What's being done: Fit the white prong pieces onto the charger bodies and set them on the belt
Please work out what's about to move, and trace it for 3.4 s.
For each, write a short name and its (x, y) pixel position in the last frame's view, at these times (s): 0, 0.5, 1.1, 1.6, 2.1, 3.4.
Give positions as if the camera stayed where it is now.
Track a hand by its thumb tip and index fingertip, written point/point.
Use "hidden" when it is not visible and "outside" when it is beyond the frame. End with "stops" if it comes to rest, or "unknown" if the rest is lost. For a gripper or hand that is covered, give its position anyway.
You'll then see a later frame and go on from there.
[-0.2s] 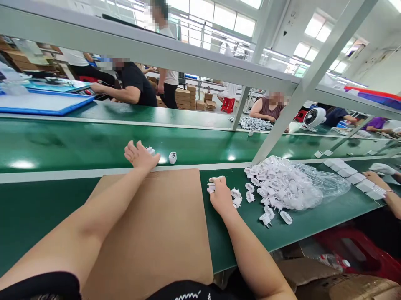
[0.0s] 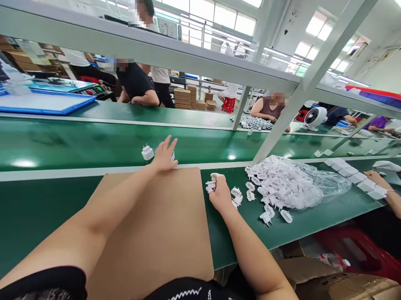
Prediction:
white charger body: (172, 157) (178, 170) (187, 192) (181, 195) (177, 195) (173, 194)
white prong piece: (211, 186) (197, 188) (165, 188) (141, 191) (142, 193) (155, 190)
left hand: (176, 161)/(176, 141) (176, 159)/(174, 159) (194, 199)/(191, 193) (193, 202)/(192, 199) (192, 202)/(189, 201) (192, 202)/(189, 201)
right hand: (211, 189)/(211, 177) (202, 184)/(207, 174) (199, 186)/(200, 180) (190, 192)/(187, 187) (190, 193)/(186, 188) (195, 193)/(189, 192)

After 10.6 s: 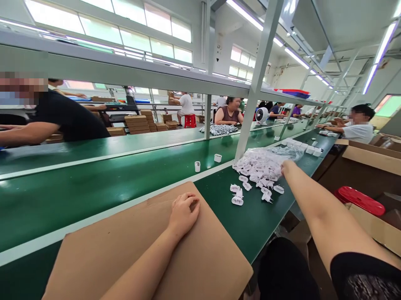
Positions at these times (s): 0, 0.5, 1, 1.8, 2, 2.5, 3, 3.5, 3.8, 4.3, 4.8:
white charger body: (197, 167) (197, 167) (197, 167) (197, 167) (197, 167) (155, 181) (153, 182) (181, 213) (174, 214) (159, 223) (153, 227)
white prong piece: hidden hidden hidden (230, 188) (222, 184) (215, 200) (224, 192) (193, 213) (178, 202) (163, 220) (165, 221)
left hand: (196, 203)/(199, 202) (197, 203)/(198, 202) (197, 205)/(196, 204) (196, 204)/(198, 203) (195, 202)/(196, 199) (160, 187)/(141, 178) (155, 190)/(146, 181) (195, 218)/(179, 205) (196, 219)/(187, 211) (194, 217)/(187, 217) (194, 218)/(186, 218)

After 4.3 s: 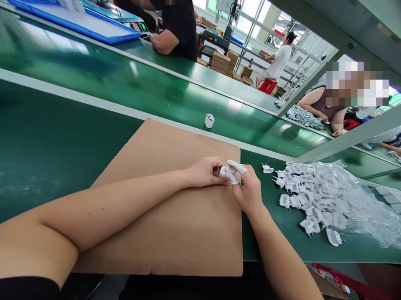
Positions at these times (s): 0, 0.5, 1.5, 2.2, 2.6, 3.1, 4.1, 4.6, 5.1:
white charger body: (224, 172) (221, 173) (236, 124) (175, 103) stops
white prong piece: (228, 172) (226, 173) (247, 122) (174, 93) stops
white charger body: (209, 121) (209, 121) (209, 121) (228, 145) (243, 166) (244, 182) (249, 184) (242, 153) (207, 117)
white prong piece: hidden hidden hidden (386, 212) hidden (303, 197) (268, 187) (266, 153) (216, 113)
left hand: (230, 182)/(223, 177) (229, 183)/(222, 176) (222, 129)/(217, 126) unknown
right hand: (232, 173)/(226, 161) (233, 173)/(226, 165) (265, 176)/(267, 165) (262, 164)/(260, 160) (256, 168)/(255, 160) (241, 172)/(243, 169) (237, 178)/(236, 175) (273, 176)/(281, 170) (272, 180)/(267, 173)

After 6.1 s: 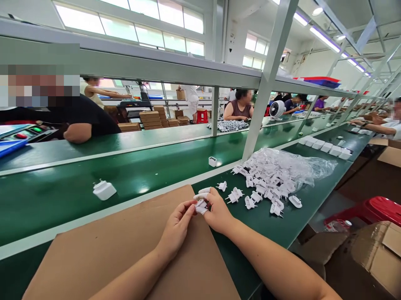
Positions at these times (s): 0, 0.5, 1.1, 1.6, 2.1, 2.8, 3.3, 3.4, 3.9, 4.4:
white charger body: (213, 162) (213, 162) (213, 162) (213, 162) (178, 173) (182, 221) (171, 235) (166, 234) (162, 237) (165, 235)
white prong piece: (201, 205) (201, 206) (198, 207) (201, 200) (202, 190) (201, 193) (187, 215) stops
left hand: (196, 204)/(197, 202) (197, 207)/(198, 203) (194, 204)/(194, 209) (185, 199)/(187, 207) (183, 174)/(171, 171) (200, 215)/(183, 213) (194, 229)/(189, 222) (193, 228)/(188, 223) (193, 229)/(188, 222) (192, 228)/(184, 227)
right hand: (199, 209)/(193, 201) (197, 210)/(195, 198) (195, 213)/(194, 199) (198, 202)/(200, 192) (203, 195)/(204, 191) (202, 195)/(203, 189) (188, 216)/(186, 209) (189, 220)/(181, 212) (189, 218)/(181, 215) (198, 218)/(183, 218)

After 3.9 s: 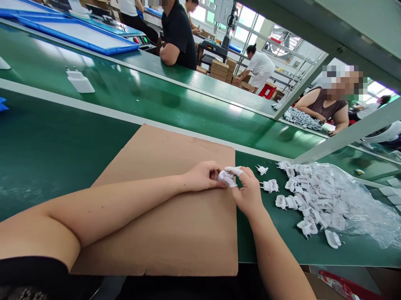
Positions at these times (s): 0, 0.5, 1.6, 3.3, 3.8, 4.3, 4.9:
white charger body: (222, 177) (226, 176) (195, 116) hidden hidden hidden (124, 89)
white prong piece: (227, 177) (231, 175) (196, 110) hidden hidden hidden (119, 79)
left hand: (227, 186)/(224, 179) (228, 186)/(221, 180) (194, 122)/(182, 109) unknown
right hand: (231, 177)/(226, 170) (235, 182)/(224, 173) (228, 173)/(225, 161) unknown

